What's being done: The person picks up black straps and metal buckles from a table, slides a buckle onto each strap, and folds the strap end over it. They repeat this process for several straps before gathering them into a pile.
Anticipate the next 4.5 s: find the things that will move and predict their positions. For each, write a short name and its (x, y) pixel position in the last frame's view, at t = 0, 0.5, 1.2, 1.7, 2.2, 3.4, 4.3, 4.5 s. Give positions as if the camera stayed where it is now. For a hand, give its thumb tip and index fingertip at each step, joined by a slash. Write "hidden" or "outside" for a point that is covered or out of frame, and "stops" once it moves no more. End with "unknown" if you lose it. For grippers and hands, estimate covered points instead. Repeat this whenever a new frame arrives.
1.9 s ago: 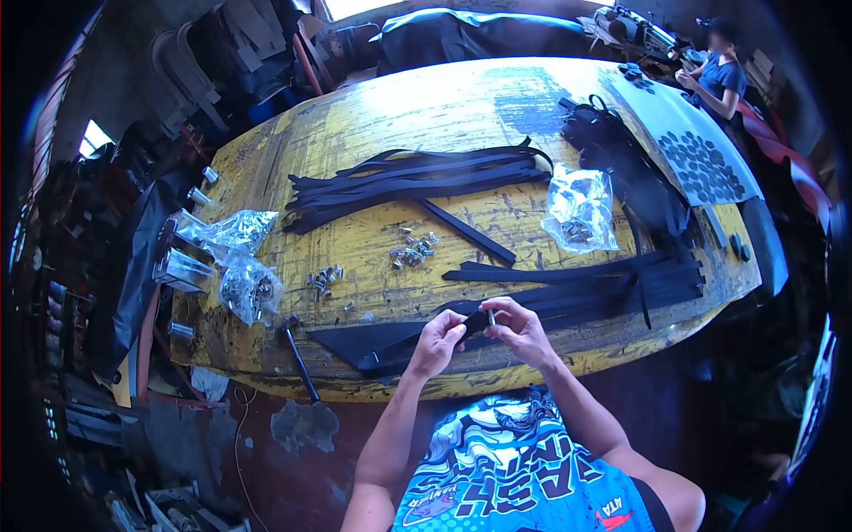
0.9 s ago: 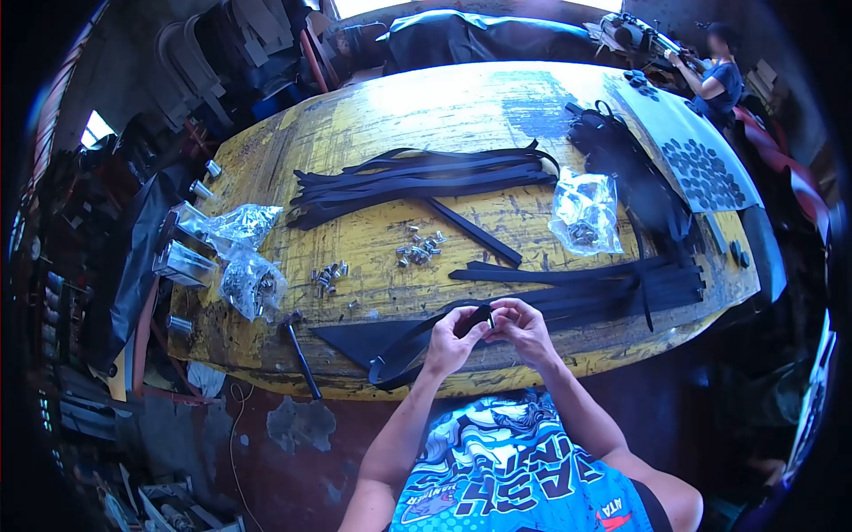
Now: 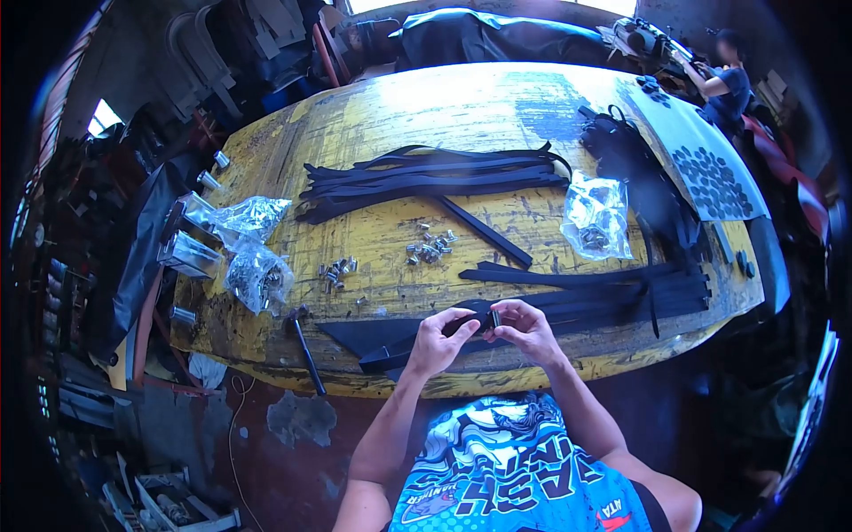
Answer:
black strap: (399, 350) (398, 348) (396, 353) (507, 299) (460, 289) (469, 315) (449, 313) (455, 311)
metal slider buckle: (495, 319) (490, 321) (484, 322) (457, 318) (511, 339) (519, 339) stops
metal loop buckle: (386, 352) (386, 349) hidden hidden hidden (416, 328) (426, 319) (427, 322)
left hand: (477, 323)/(475, 316) (475, 326)/(473, 320) (487, 331)/(481, 312) (467, 329)/(459, 308) (514, 355)/(514, 334) (416, 331)/(415, 326) (514, 357)/(513, 344) (516, 352)/(515, 344)
right hand: (497, 330)/(493, 307) (484, 338)/(483, 314) (490, 323)/(478, 310) (589, 269)/(586, 257) (523, 348)/(522, 330) (521, 346)/(523, 337) (525, 355)/(521, 349) (531, 352)/(528, 346)

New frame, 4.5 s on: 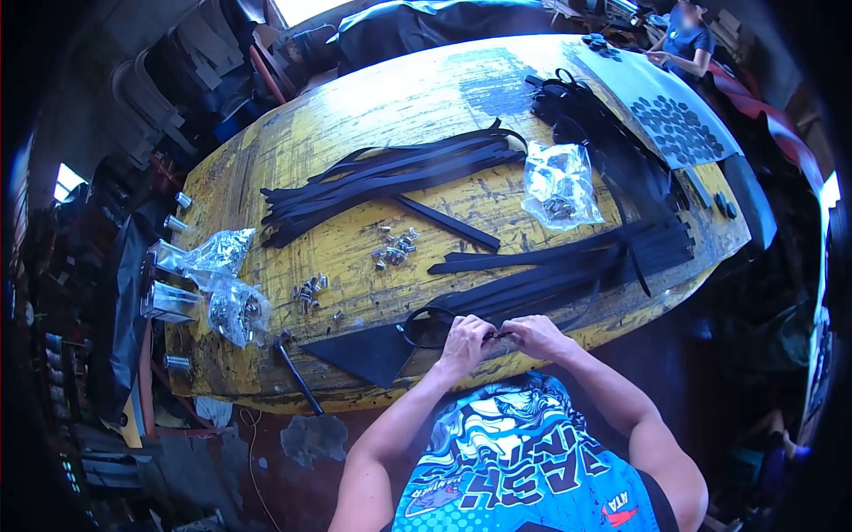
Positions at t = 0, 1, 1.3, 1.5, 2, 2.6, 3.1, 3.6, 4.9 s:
black strap: (426, 311) (568, 341) (664, 276) (645, 176) (615, 56) hidden hidden hidden hidden
metal slider buckle: (497, 332) (585, 339) (654, 262) (655, 241) (622, 61) hidden hidden hidden hidden
black strap: hidden hidden hidden hidden hidden hidden (561, 282) (515, 298) (416, 334)
left hand: (496, 341)/(494, 333) (510, 364)/(510, 353) (549, 372)/(544, 348) (557, 366)/(547, 339) (553, 354)/(544, 334) (523, 287)/(521, 279) (541, 281)/(540, 268) (454, 328)/(446, 321) (371, 272)/(365, 265)
right hand: (512, 338)/(507, 332) (656, 321)/(643, 310) (709, 256)/(693, 211) (646, 123)/(633, 93) (650, 90)/(647, 69) (638, 212)/(640, 208) (577, 293)/(579, 290) (562, 272)/(553, 274) (374, 337)/(373, 337)

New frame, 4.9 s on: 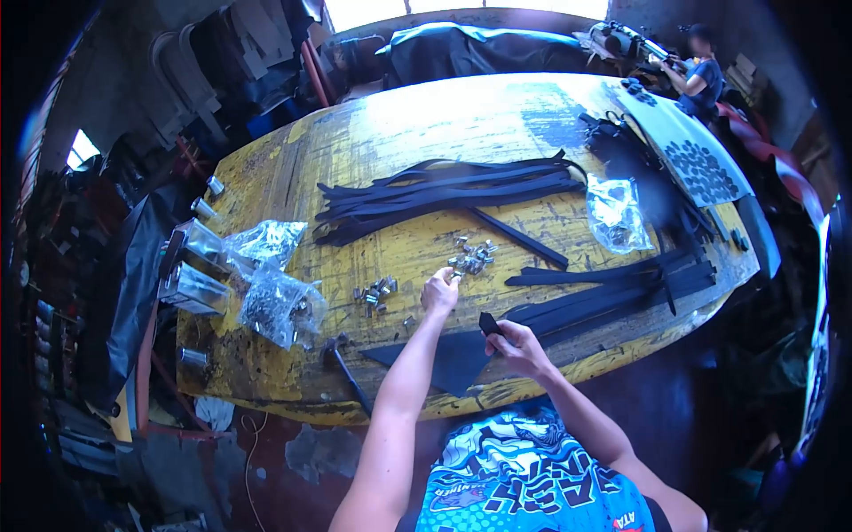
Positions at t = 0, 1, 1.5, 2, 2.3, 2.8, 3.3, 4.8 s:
black strap: (532, 332) (489, 347) (486, 351) (481, 353) (483, 353) (493, 353) (520, 335) (441, 366)
metal slider buckle: (455, 273) (429, 339) (433, 346) (433, 354) (487, 348) (606, 327) (605, 318) (523, 351)
metal loop buckle: hidden hidden hidden hidden hidden (396, 366) (438, 334) (419, 367)
left hand: (458, 278)/(449, 271) (426, 347)/(421, 328) (433, 356)/(425, 333) (438, 365)/(434, 352) (427, 355)/(419, 348) (410, 357)/(396, 335) (433, 333)/(446, 333) (508, 352)/(510, 350)
right hand: (490, 336)/(486, 336) (444, 342)/(444, 352) (447, 347)/(447, 354) (430, 356)/(428, 352) (391, 349)/(389, 348) (408, 365)/(398, 360) (596, 322)/(604, 320) (518, 365)/(514, 341)

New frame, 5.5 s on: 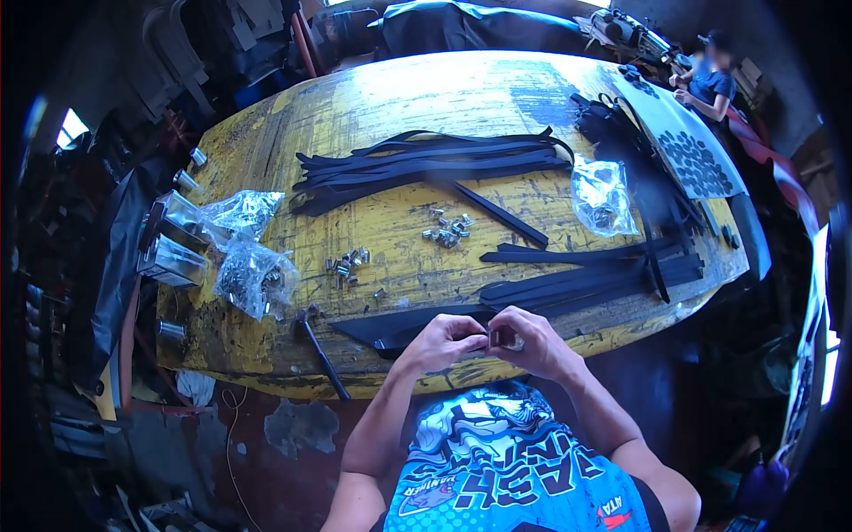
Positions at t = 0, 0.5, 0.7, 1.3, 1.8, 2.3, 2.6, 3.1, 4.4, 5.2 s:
black strap: (402, 346) (405, 344) (405, 343) (412, 342) (434, 336) (515, 281) (546, 266) (426, 273) (454, 319) (452, 327)
metal slider buckle: (494, 338) (501, 344) (502, 343) (501, 334) (512, 320) (480, 297) (460, 299) (472, 328) (520, 338) (546, 324)
metal loop buckle: (381, 344) (384, 348) (385, 353) hidden hidden hidden hidden hidden (398, 312) hidden
left hand: (484, 340)/(486, 340) (491, 343)/(497, 342) (492, 344)/(499, 336) (505, 351)/(503, 317) (522, 333)/(519, 305) (491, 308)/(482, 282) (473, 303)/(462, 283) (476, 331)/(475, 319) (404, 330)/(396, 311) (515, 324)/(513, 321)
right hand: (491, 353)/(491, 330) (494, 360)/(492, 332) (496, 359)/(492, 328) (507, 326)/(508, 311) (536, 306)/(545, 289) (584, 254)/(599, 241) (674, 226)/(683, 215) (565, 308)/(568, 289) (508, 345)/(506, 338) (518, 332)/(523, 328)

